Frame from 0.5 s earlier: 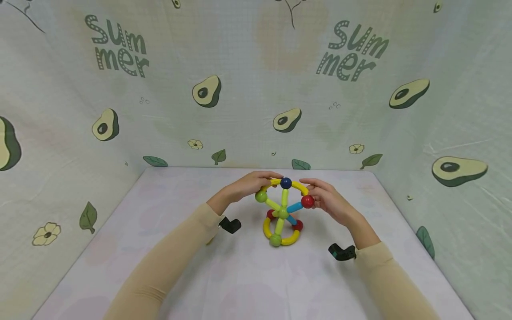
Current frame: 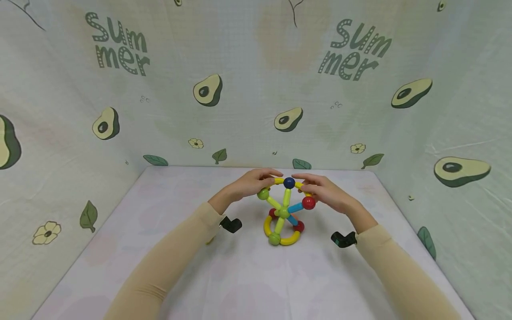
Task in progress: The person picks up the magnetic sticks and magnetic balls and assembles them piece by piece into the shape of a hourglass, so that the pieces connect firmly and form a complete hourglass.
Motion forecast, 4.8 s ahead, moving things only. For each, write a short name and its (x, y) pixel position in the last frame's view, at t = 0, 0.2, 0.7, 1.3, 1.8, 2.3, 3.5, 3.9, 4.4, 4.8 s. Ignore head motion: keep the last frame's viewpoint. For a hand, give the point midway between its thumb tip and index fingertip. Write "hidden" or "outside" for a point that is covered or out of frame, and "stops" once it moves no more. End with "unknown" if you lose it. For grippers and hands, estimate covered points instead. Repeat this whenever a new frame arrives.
yellow curved magnetic stick: (210, 240) (210, 240) (210, 240) (210, 240) (210, 240) (210, 240) (216, 232) (223, 217) (246, 198) (254, 194)
left hand: (280, 180) (280, 183) (278, 186) (278, 183) (276, 182) (240, 199) (216, 234) (227, 220) (252, 194) (261, 189)

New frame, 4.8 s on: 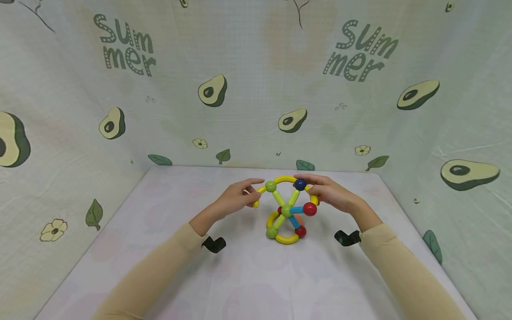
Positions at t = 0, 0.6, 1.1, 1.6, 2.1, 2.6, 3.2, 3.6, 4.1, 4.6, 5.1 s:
yellow curved magnetic stick: (258, 195) (263, 196) (264, 199) (266, 202) (267, 200) (269, 201) (270, 203) (272, 202) stops
left hand: (265, 190) (272, 190) (273, 193) (272, 197) (273, 195) (274, 194) (273, 196) (274, 195) (274, 194) stops
right hand: (304, 186) (307, 185) (312, 195) (313, 198) (310, 196) (305, 194) (304, 196) (303, 195) (301, 193) (299, 193) (299, 189)

